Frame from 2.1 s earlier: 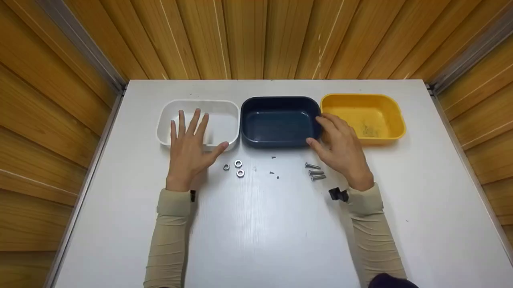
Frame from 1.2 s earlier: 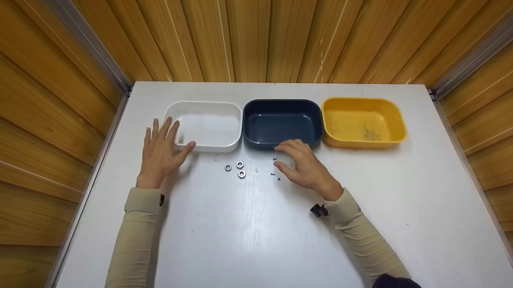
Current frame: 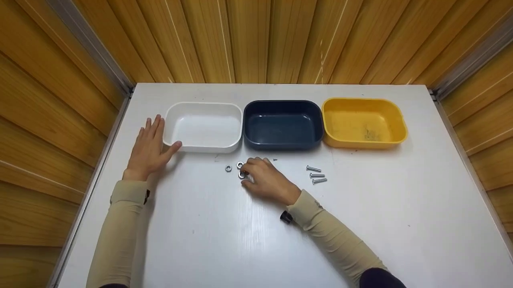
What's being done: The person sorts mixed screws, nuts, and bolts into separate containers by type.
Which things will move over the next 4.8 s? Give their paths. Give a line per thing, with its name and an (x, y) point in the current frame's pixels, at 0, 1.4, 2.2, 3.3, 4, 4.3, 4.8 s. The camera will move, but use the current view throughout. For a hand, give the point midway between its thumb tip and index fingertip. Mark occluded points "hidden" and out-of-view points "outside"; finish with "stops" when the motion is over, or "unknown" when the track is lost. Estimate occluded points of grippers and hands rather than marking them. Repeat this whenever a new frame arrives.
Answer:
silver hex nut: (241, 175) (241, 168) (238, 150) (219, 122) (212, 124) (212, 126) (214, 128)
right hand: (247, 181) (246, 172) (243, 156) (223, 127) (217, 128) (219, 131) (217, 127)

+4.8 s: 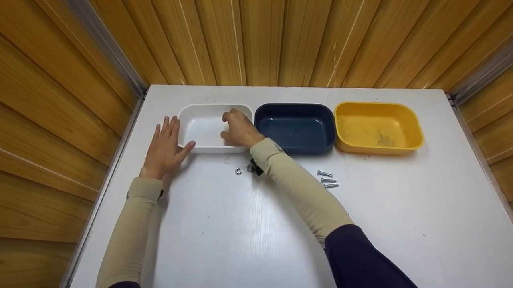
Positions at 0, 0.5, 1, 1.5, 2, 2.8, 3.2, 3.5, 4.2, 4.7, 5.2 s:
silver hex nut: (250, 168) (250, 168) (250, 168) (250, 168) (250, 168) (250, 168) (250, 167) (250, 163) (246, 161) (242, 155) (232, 146)
right hand: (228, 129) (230, 127) (241, 143) (248, 161) (254, 171) (253, 173) (253, 170) (253, 168) (249, 166) (245, 159) (235, 151)

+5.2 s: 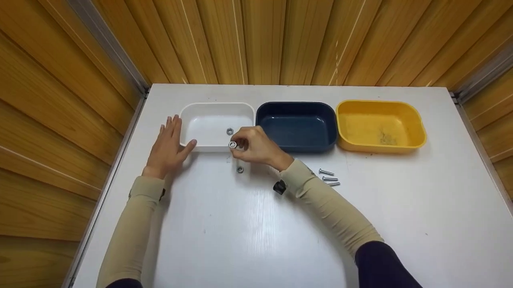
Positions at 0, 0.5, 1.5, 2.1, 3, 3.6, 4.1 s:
silver hex nut: (233, 145) (222, 135) (216, 126) stops
right hand: (236, 149) (226, 140) (218, 130) (217, 125) (222, 127) (224, 135) (227, 150)

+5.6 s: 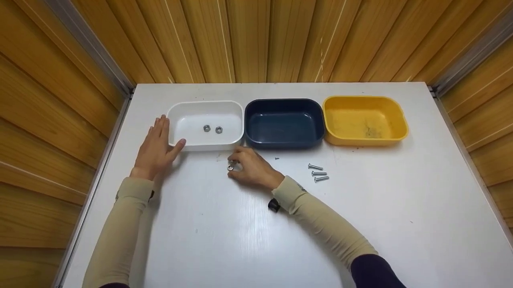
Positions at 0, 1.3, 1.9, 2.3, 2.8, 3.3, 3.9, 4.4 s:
smaller silver hex nut: (230, 167) (226, 165) (225, 156) (223, 147) (218, 141) (213, 132) (208, 126) (212, 123)
right hand: (233, 172) (229, 171) (227, 161) (225, 153) (220, 145) (215, 137) (210, 130) (210, 128)

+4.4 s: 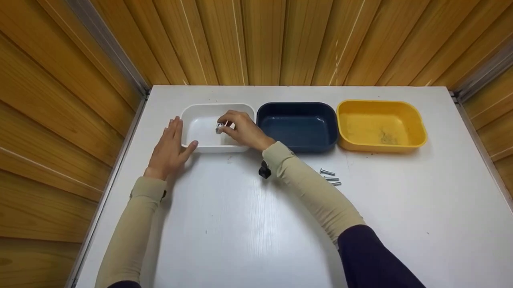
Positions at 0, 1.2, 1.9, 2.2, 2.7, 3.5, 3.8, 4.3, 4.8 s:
smaller silver hex nut: (224, 125) hidden (246, 141) (246, 141) (246, 141) (246, 141) (246, 141) (246, 141) hidden
right hand: (222, 130) (225, 128) (235, 123) (242, 125) (263, 133) (287, 149) (291, 156) (295, 173) (295, 185)

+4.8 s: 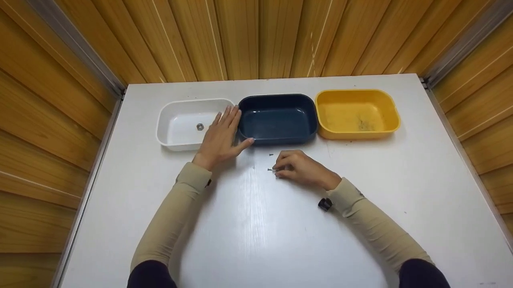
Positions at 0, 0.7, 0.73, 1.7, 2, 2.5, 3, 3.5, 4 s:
tiny dark screw: (276, 174) (274, 172) (274, 173) (275, 162) (275, 157) (275, 149) (273, 140) (270, 131) (265, 122)
right hand: (279, 176) (278, 178) (278, 178) (279, 167) (279, 162) (278, 153) (277, 144) (274, 135) (269, 124)

